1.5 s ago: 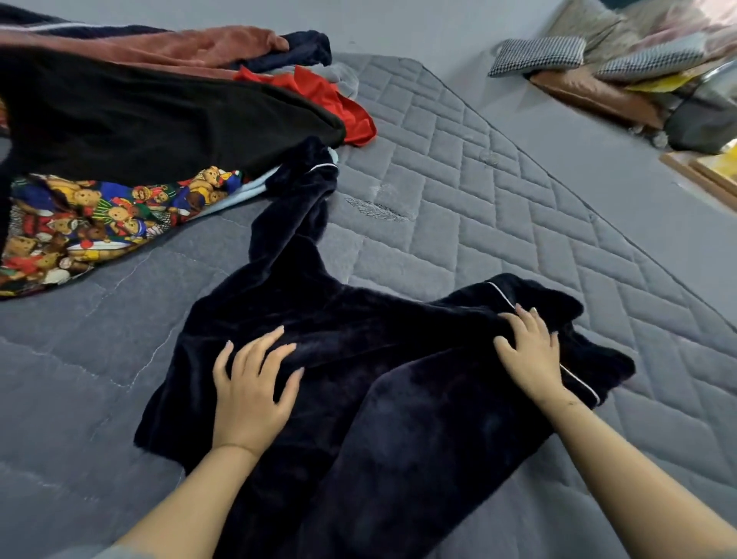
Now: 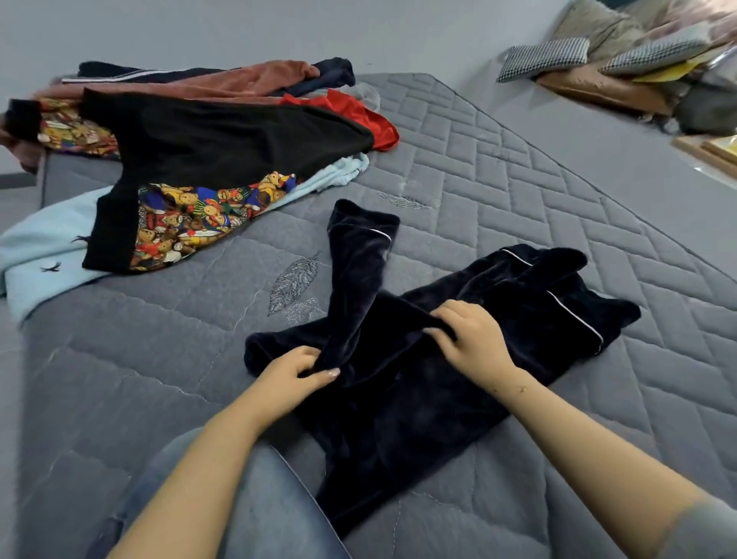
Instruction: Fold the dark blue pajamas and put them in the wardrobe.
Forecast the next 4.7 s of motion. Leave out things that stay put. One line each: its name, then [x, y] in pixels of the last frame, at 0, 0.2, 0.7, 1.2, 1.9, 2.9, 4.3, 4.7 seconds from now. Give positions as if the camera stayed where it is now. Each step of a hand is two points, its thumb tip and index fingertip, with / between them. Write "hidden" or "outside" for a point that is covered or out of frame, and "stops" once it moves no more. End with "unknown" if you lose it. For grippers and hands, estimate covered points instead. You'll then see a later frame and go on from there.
dark blue velvet pajama top: [420, 375] [419, 371] [412, 371] [413, 362] [432, 371] [426, 368] [482, 375] [534, 430]
left hand: [339, 372]/[342, 374] [340, 372]/[322, 401] [282, 345]/[273, 342] [379, 422]/[372, 349] [337, 377]/[345, 363] [365, 355]/[349, 329] [290, 336]/[321, 343] [315, 300]/[340, 314]
right hand: [427, 326]/[434, 321] [429, 372]/[423, 363] [353, 262]/[362, 269] [441, 355]/[434, 343] [497, 350]/[469, 327] [507, 270]/[526, 248] [505, 428]/[492, 400] [621, 521]/[546, 462]

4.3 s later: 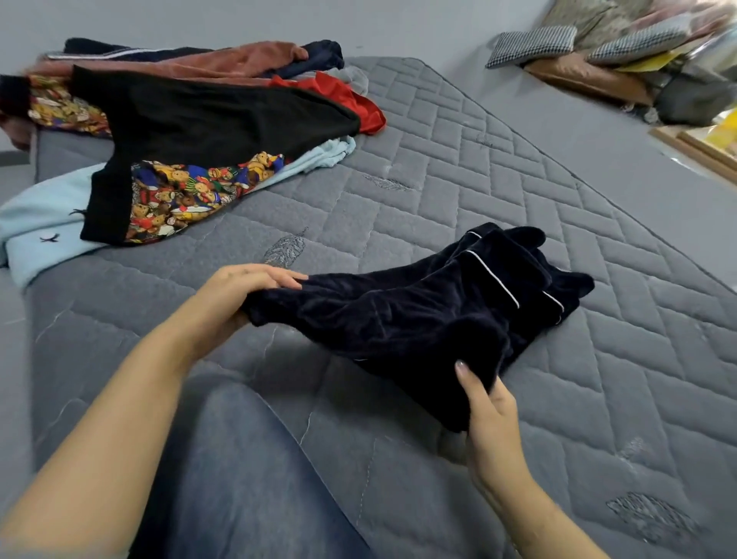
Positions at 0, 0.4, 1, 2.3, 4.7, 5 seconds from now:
dark blue velvet pajama top: [438, 323] [471, 350] [495, 331] [472, 365] hidden hidden
left hand: [275, 292]/[301, 296] [288, 237]/[313, 262] [432, 311]/[426, 313] [433, 333]/[388, 326] unknown
right hand: [454, 364]/[447, 345] [529, 418]/[484, 388] [582, 352]/[559, 353] [522, 361]/[520, 374] unknown

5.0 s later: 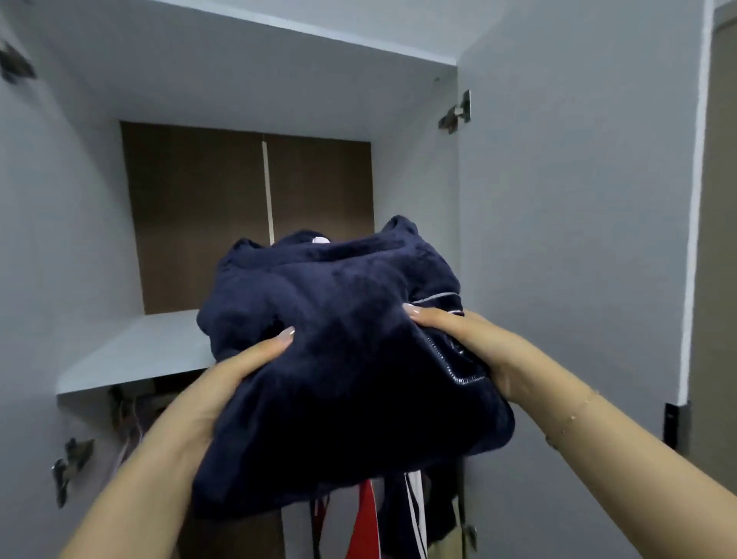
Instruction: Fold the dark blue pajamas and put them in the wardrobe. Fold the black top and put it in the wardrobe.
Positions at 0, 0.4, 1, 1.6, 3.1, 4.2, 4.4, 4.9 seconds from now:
dark blue velvet pajama top: [348, 369] [389, 255] [382, 293] [374, 286] [424, 320] hidden hidden hidden
left hand: [333, 377]/[317, 374] [360, 258]/[363, 266] [362, 294]/[364, 300] [367, 290]/[360, 301] [521, 523]/[542, 523] unknown
right hand: [401, 308]/[397, 317] [400, 233]/[401, 246] [379, 285]/[369, 281] [393, 262]/[391, 264] outside unknown

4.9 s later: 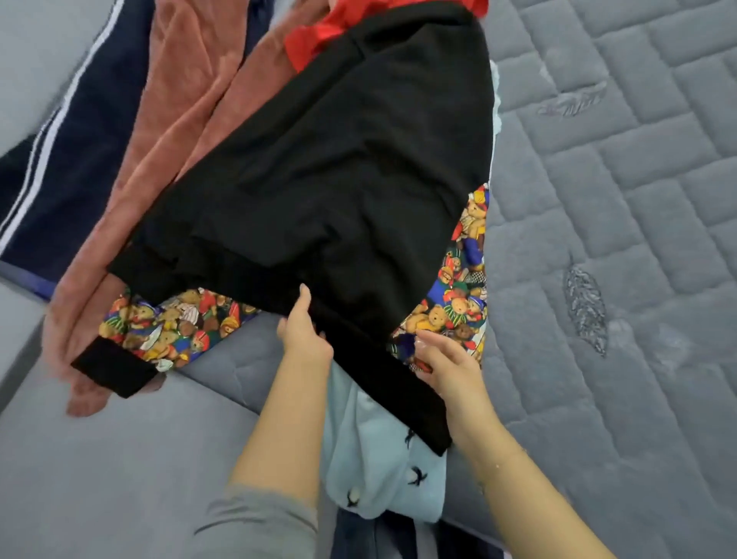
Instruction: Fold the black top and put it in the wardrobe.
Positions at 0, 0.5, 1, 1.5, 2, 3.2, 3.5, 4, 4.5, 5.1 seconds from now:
black top with teddy bear print: [334, 202] [361, 204] [600, 268] outside outside outside outside outside outside hidden
left hand: [312, 280]/[314, 292] [427, 331]/[438, 340] outside outside [662, 367]/[636, 341] [656, 469]/[641, 453] outside/[685, 384] outside outside unknown
right hand: [414, 342]/[412, 333] [470, 336]/[428, 364] outside outside outside [688, 380]/[673, 384] outside outside outside unknown

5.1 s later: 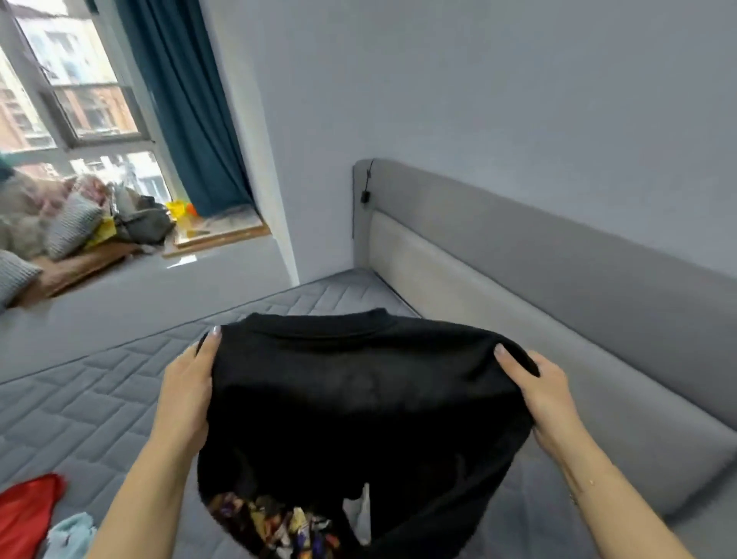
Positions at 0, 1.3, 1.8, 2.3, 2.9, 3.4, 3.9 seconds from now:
black top with teddy bear print: [363, 421] [395, 374] [297, 461] [322, 496] [320, 498] [339, 519] [322, 482]
left hand: [218, 325]/[241, 338] [284, 365]/[292, 384] [206, 552]/[224, 549] outside outside outside outside
right hand: [493, 347]/[485, 359] [432, 210]/[431, 221] [230, 377]/[229, 370] outside [421, 467]/[423, 474] [454, 533]/[457, 536] [420, 450]/[425, 448]

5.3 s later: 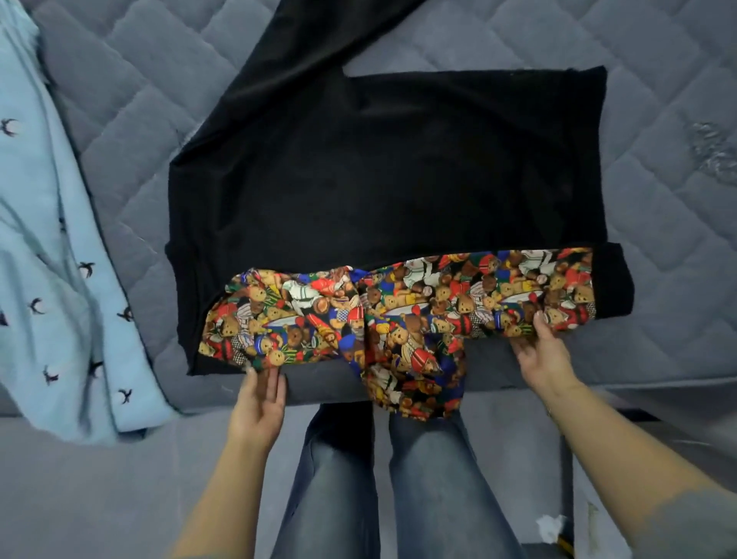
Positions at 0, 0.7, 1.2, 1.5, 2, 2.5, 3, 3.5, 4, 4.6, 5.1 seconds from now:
black top with teddy bear print: [397, 219] [379, 226] [377, 215] [378, 211] [387, 217] [387, 215] [394, 207] [394, 207] [409, 222] [403, 259] [379, 248]
left hand: [252, 363]/[262, 358] [242, 236]/[251, 227] [283, 254]/[290, 266] [254, 249]/[263, 248] [277, 311]/[287, 301] [309, 342]/[315, 341] [367, 298]/[361, 264] [340, 254]/[340, 232] [383, 119]/[370, 72] [378, 260]/[388, 231] [310, 238]/[293, 168]
right hand: [533, 311]/[530, 316] [456, 232]/[451, 226] [414, 177]/[416, 190] [462, 153]/[459, 152] [547, 290]/[528, 295] [566, 292]/[574, 296] [436, 285]/[435, 248] [510, 250]/[507, 222] [508, 106]/[516, 72] [579, 255]/[565, 241] [415, 123]/[415, 142]

